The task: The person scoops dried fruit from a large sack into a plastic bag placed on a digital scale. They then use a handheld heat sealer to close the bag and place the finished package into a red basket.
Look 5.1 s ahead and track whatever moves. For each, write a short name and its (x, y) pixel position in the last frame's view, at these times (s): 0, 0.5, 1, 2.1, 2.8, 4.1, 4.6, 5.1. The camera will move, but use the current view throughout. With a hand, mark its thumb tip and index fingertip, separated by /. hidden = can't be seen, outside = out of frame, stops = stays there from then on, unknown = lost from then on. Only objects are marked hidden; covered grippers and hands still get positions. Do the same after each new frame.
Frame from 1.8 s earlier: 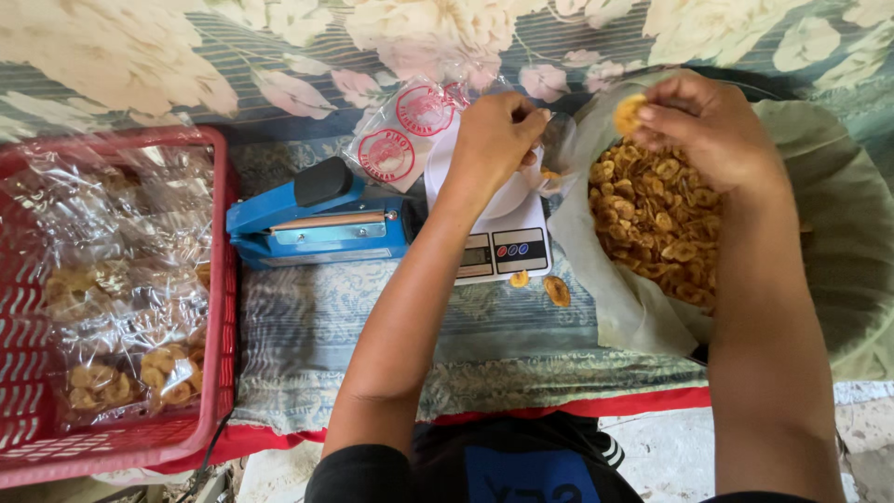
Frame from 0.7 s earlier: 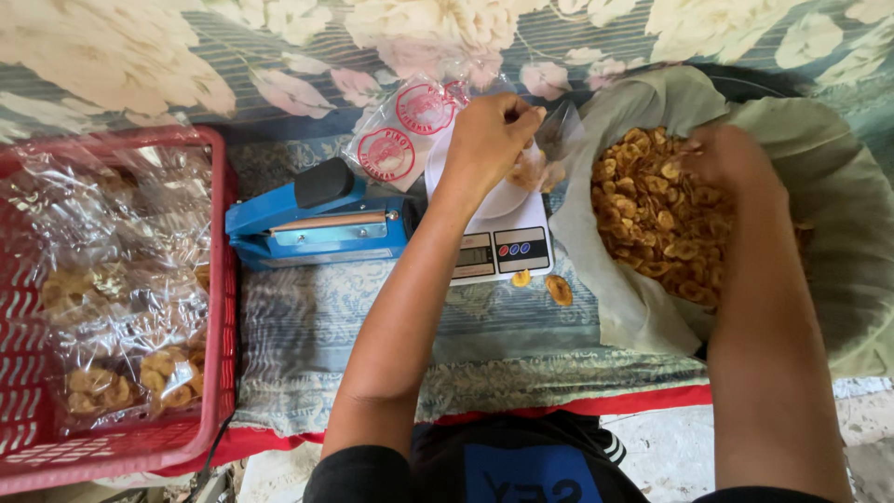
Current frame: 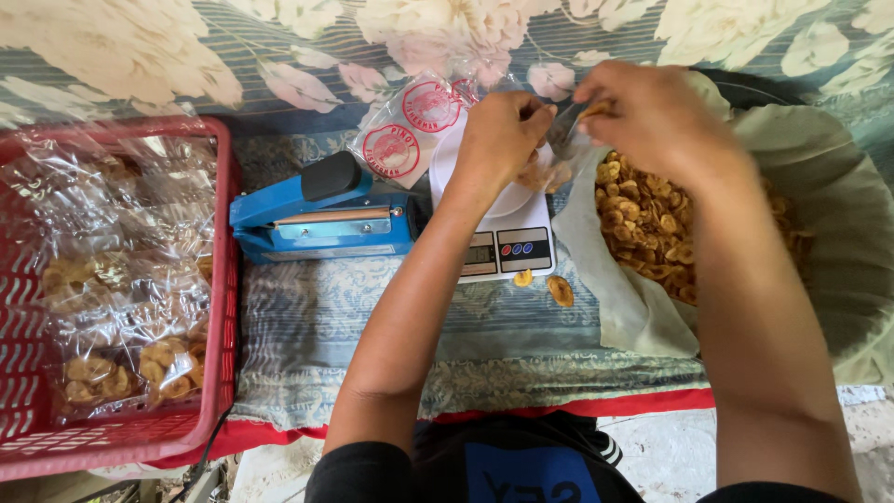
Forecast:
yellow banana chip: hidden hidden (618, 163) (552, 131) hidden hidden hidden hidden
yellow banana chip: hidden hidden hidden hidden hidden (667, 196) (621, 117) hidden
left hand: (552, 110)/(544, 127) (547, 112)/(541, 129) (553, 113)/(546, 126) (536, 105)/(533, 128) (547, 111)/(541, 136) (546, 114)/(544, 128) (544, 112)/(543, 129) (531, 107)/(531, 129)
right hand: (581, 125)/(582, 97) (626, 108)/(631, 99) (625, 171)/(631, 160) (556, 138)/(555, 120) (619, 228)/(616, 203) (682, 203)/(673, 196) (630, 120)/(624, 108) (558, 133)/(551, 111)

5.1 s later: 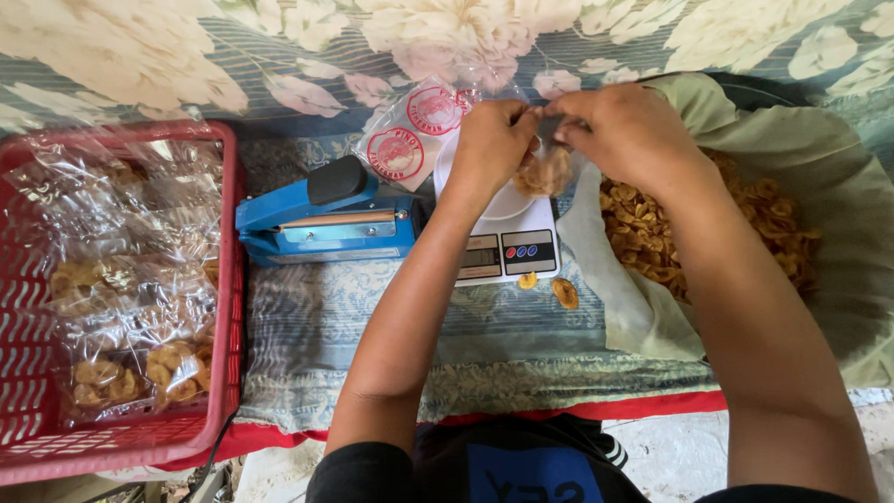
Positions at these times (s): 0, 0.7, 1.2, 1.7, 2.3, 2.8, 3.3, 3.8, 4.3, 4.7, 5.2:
clear plastic bag of banana chips: (543, 159) (539, 135) (521, 130) (511, 118) (492, 159) (491, 162) (499, 162) (505, 165) (508, 163) (508, 162) (501, 163)
left hand: (536, 109)/(536, 131) (522, 94)/(523, 104) (496, 85)/(500, 89) (486, 94)/(484, 84) (481, 190)/(475, 191) (484, 186)/(474, 182) (477, 159)/(471, 148) (488, 169)/(483, 151) (499, 172)/(495, 156) (493, 176)/(488, 159) (488, 180)/(479, 164)
right hand: (563, 135)/(556, 114) (576, 109)/(583, 108) (556, 106)/(561, 106) (558, 101)/(553, 99) (535, 202)/(516, 191) (558, 209)/(546, 192) (648, 155)/(654, 144) (698, 173)/(717, 161) (648, 187)/(664, 177) (697, 201)/(697, 205) (682, 202)/(690, 192)

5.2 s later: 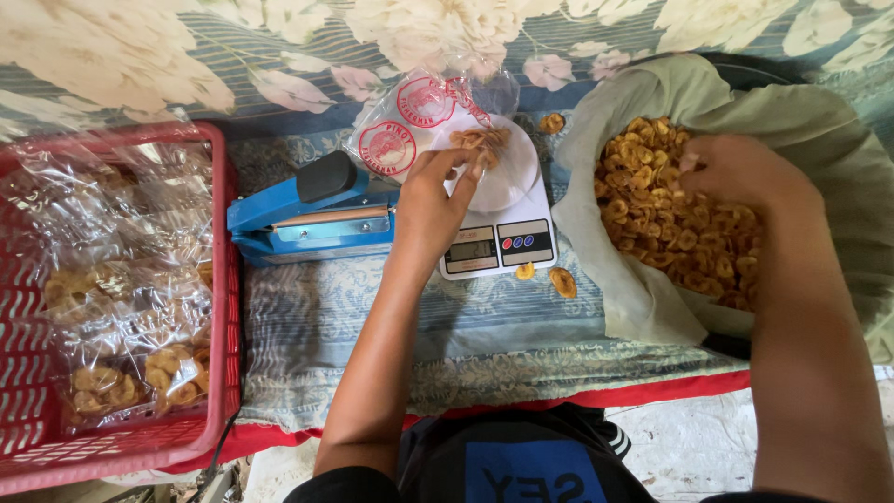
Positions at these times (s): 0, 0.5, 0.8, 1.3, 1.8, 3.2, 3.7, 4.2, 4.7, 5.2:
left hand: (480, 170)/(471, 154) (480, 196)/(466, 175) (479, 179)/(469, 173) (482, 179)/(476, 165) (485, 186)/(478, 168) (484, 188)/(476, 159) (489, 189)/(481, 163) (486, 199)/(484, 171) (488, 195)/(485, 171) (488, 190)/(482, 165)
right hand: (678, 187)/(686, 177) (524, 208)/(519, 201) (511, 207)/(508, 198) (514, 191)/(503, 179) (637, 180)/(648, 147) (504, 191)/(500, 180) (565, 134)/(556, 122) (666, 182)/(670, 163) (673, 167)/(677, 164) (630, 154)/(623, 148)

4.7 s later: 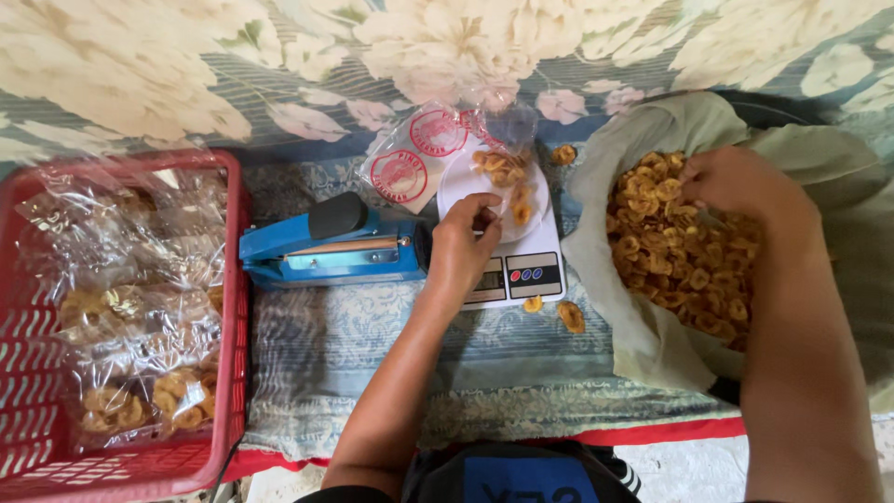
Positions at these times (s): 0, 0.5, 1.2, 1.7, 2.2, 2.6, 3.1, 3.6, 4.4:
left hand: (497, 224)/(495, 201) (497, 220)/(492, 195) (499, 222)/(489, 189) (502, 208)/(482, 181) (488, 202)/(477, 180) (508, 219)/(488, 185) (495, 227)/(487, 187) (499, 229)/(484, 191) (477, 205)/(457, 173)
right hand: (685, 197)/(689, 193) (640, 188)/(633, 180) (595, 197)/(590, 194) (692, 229)/(676, 211) (684, 237)/(674, 227) (685, 204)/(680, 193) (526, 227)/(521, 205) (551, 235)/(547, 223) (609, 229)/(610, 203)

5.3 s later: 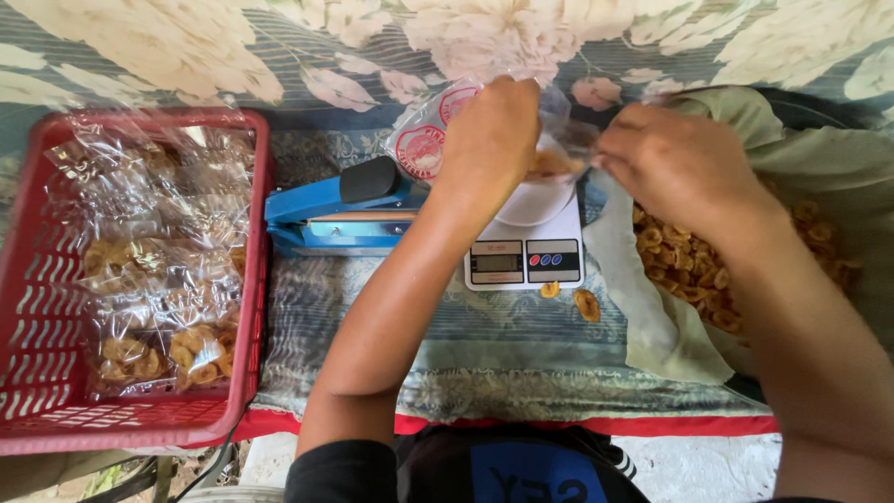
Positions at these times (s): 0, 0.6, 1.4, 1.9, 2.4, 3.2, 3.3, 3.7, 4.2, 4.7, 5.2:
clear plastic bag of banana chips: (556, 156) (567, 140) (524, 139) (512, 155) (523, 157) (529, 156) (533, 149) (527, 144) (526, 146) (526, 177) (510, 165)
left hand: (528, 111)/(526, 108) (545, 145)/(486, 79) (524, 182)/(512, 140) (509, 170)/(507, 151) (522, 185)/(514, 150) (508, 166)/(512, 147) (515, 176)/(505, 140) (519, 183)/(504, 138) (482, 152)/(493, 145) (490, 161)/(504, 156) (481, 161)/(515, 165)
right hand: (604, 153)/(609, 147) (608, 120)/(617, 107) (546, 166)/(549, 126) (541, 184)/(541, 154) (535, 188)/(538, 157) (544, 165)/(545, 156) (555, 152)/(558, 146) (590, 135)/(625, 72) (578, 154)/(587, 147) (644, 131)/(624, 137) (596, 160)/(581, 123)

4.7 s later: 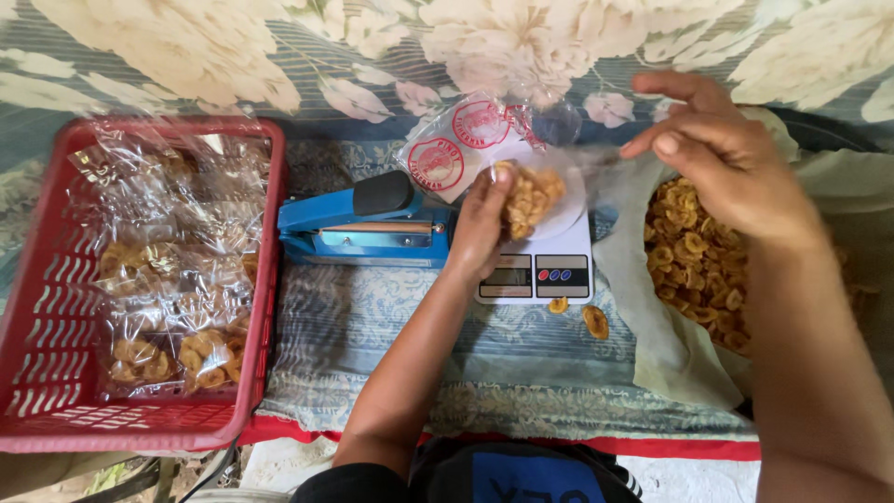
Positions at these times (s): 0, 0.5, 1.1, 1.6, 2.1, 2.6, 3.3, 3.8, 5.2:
clear plastic bag of banana chips: (538, 193) (522, 180) (530, 173) (553, 160) (543, 167) (532, 177) (525, 187) (395, 157) (373, 239)
left hand: (503, 175)/(516, 171) (493, 176)/(527, 180) (497, 171)/(512, 160) (508, 173)/(509, 158) (526, 173)/(526, 146) (504, 166)/(506, 174) (479, 199)/(468, 167) (413, 245)/(421, 235) (343, 232)/(363, 238)
right hand: (659, 153)/(638, 158) (610, 180)/(595, 143) (545, 201)/(554, 170) (587, 169)/(591, 163) (555, 187)/(560, 174) (582, 170)/(573, 169) (554, 161)/(538, 157) (400, 137)/(397, 144) (429, 241)/(393, 219)

